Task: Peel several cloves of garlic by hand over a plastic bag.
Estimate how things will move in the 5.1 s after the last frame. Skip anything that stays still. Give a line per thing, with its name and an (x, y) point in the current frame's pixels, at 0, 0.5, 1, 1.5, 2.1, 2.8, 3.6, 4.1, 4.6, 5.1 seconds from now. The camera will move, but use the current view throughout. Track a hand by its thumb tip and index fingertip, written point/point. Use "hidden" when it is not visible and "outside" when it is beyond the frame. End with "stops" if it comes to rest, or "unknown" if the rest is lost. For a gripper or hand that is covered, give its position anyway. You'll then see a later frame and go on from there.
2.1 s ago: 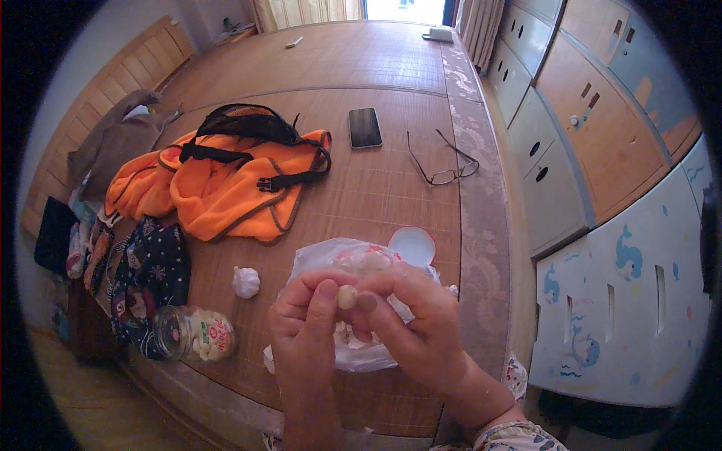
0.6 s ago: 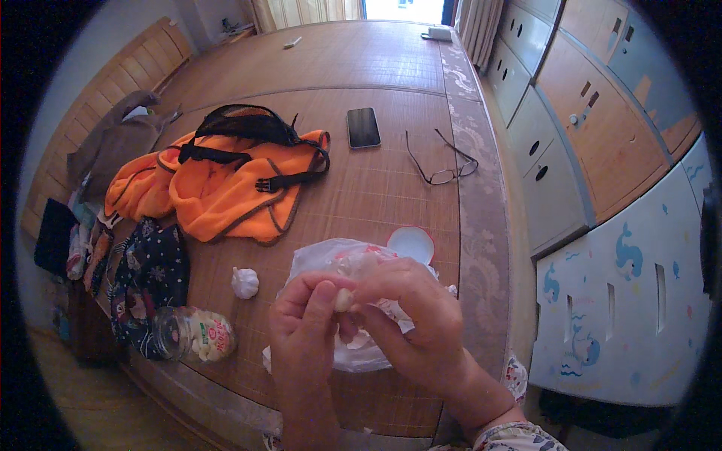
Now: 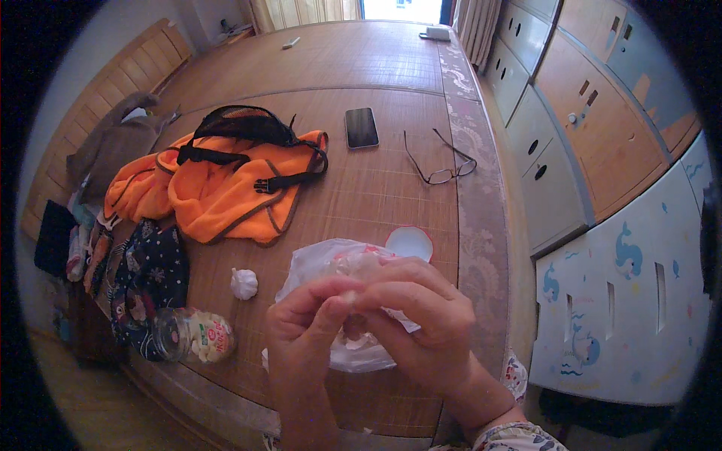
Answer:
left hand: (343, 297)/(354, 283) (313, 287)/(344, 281) (322, 290)/(343, 278) (339, 297)/(355, 283) (335, 294)/(354, 282) (340, 295)/(356, 282) (340, 294)/(353, 281) (317, 287)/(346, 276) (324, 293)/(324, 276) (178, 329)/(168, 318)
right hand: (362, 317)/(368, 298) (371, 301)/(371, 287) (371, 305)/(374, 289) (361, 313)/(373, 294) (364, 310)/(372, 299) (367, 310)/(373, 298) (363, 307)/(371, 297) (370, 307)/(372, 291) (376, 301)/(381, 288) (404, 296)/(410, 289)

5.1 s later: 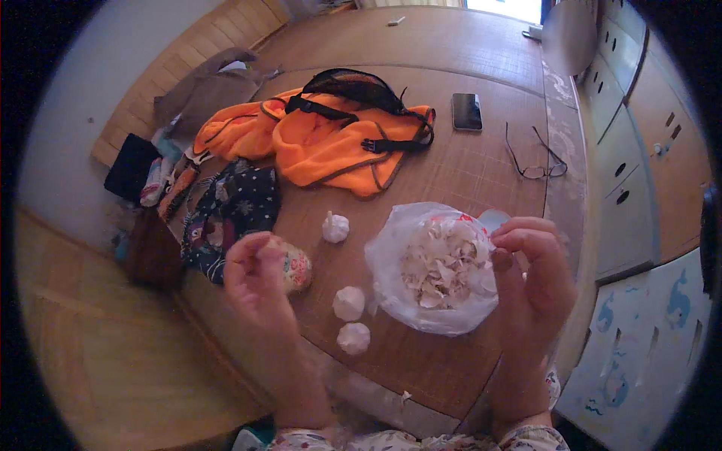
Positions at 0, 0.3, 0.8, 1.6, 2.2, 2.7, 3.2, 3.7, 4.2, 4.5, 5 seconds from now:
partial garlic bulb with stem: hidden hidden (525, 281) (525, 281) (510, 276) (468, 235) (484, 222) (488, 226) (493, 229) (495, 230) (501, 225)
left hand: (283, 241)/(275, 230) (262, 247)/(260, 239) (400, 238)/(396, 205) (445, 252)/(447, 233) (445, 258)/(447, 238) (457, 261)/(451, 216) (450, 256)/(450, 213) (449, 255)/(452, 233) (449, 258)/(458, 233) (455, 256)/(463, 233) (458, 254)/(473, 221)
right hand: (502, 250)/(510, 243) (521, 248)/(530, 245) (543, 232)/(547, 224) (529, 254)/(529, 249) (510, 285)/(513, 267) (469, 267)/(481, 223) (469, 268)/(478, 213) (469, 266)/(476, 211) (479, 265)/(480, 211) (481, 265)/(482, 212) (487, 258)/(489, 207)

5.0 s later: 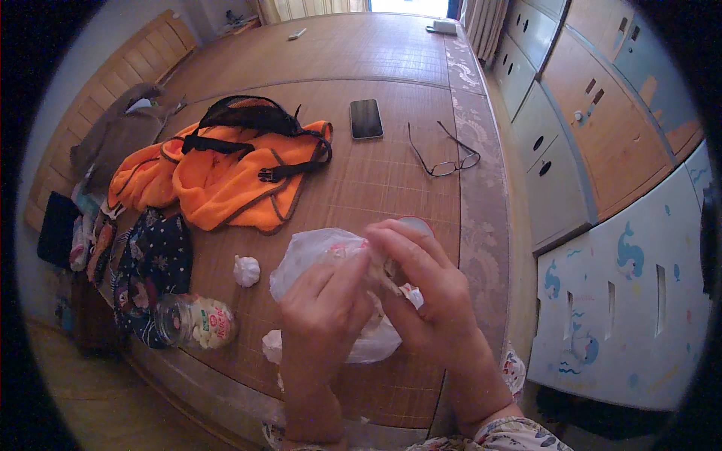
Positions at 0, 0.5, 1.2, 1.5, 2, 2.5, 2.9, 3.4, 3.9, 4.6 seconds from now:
partial garlic bulb with stem: (381, 272) (382, 272) (374, 275) (374, 276) (374, 275) (377, 272) (407, 248) (420, 244) (411, 237) (414, 233)
garlic clove with pinkish skin: hidden hidden hidden hidden hidden hidden (325, 275) (332, 284) (336, 286) (346, 280)
left hand: (357, 287)/(364, 250) (351, 273)/(359, 255) (317, 259)/(341, 253) (329, 255)/(343, 245) (316, 260)/(329, 252) (309, 251)/(322, 249) (297, 252)/(309, 253) (303, 262)/(317, 262) (311, 265)/(323, 263) (331, 278)/(332, 267)
right hand: (390, 286)/(378, 234) (392, 286)/(385, 230) (384, 299)/(375, 235) (383, 304)/(375, 233) (386, 303)/(377, 233) (391, 298)/(383, 228) (416, 272)/(409, 221) (425, 247)/(418, 221) (411, 237)/(407, 212) (372, 295)/(363, 281)

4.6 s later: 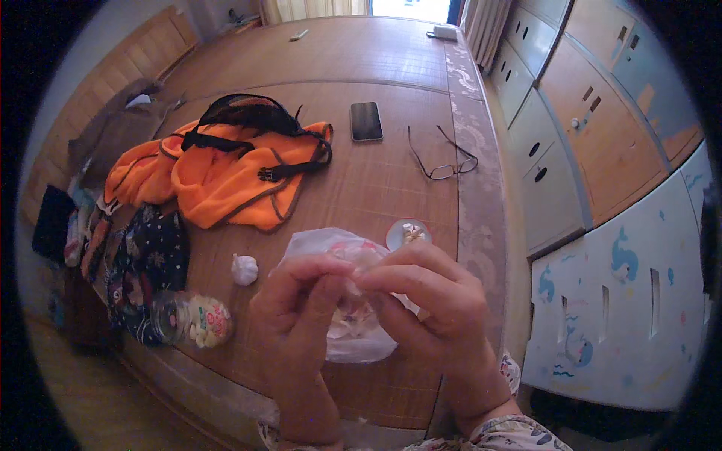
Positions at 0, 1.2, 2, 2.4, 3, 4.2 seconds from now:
garlic clove with pinkish skin: (352, 278) (351, 281) (354, 303) (347, 307) (341, 302) (326, 273)
left hand: (337, 276)/(338, 265) (345, 275)/(337, 267) (323, 286)/(347, 285) (319, 286)/(343, 287) (322, 292)/(351, 277) (299, 263)/(307, 245)
right hand: (377, 293)/(370, 280) (360, 288)/(375, 282) (374, 297)/(376, 289) (371, 296)/(369, 291) (383, 270)/(378, 274) (360, 291)/(354, 283)

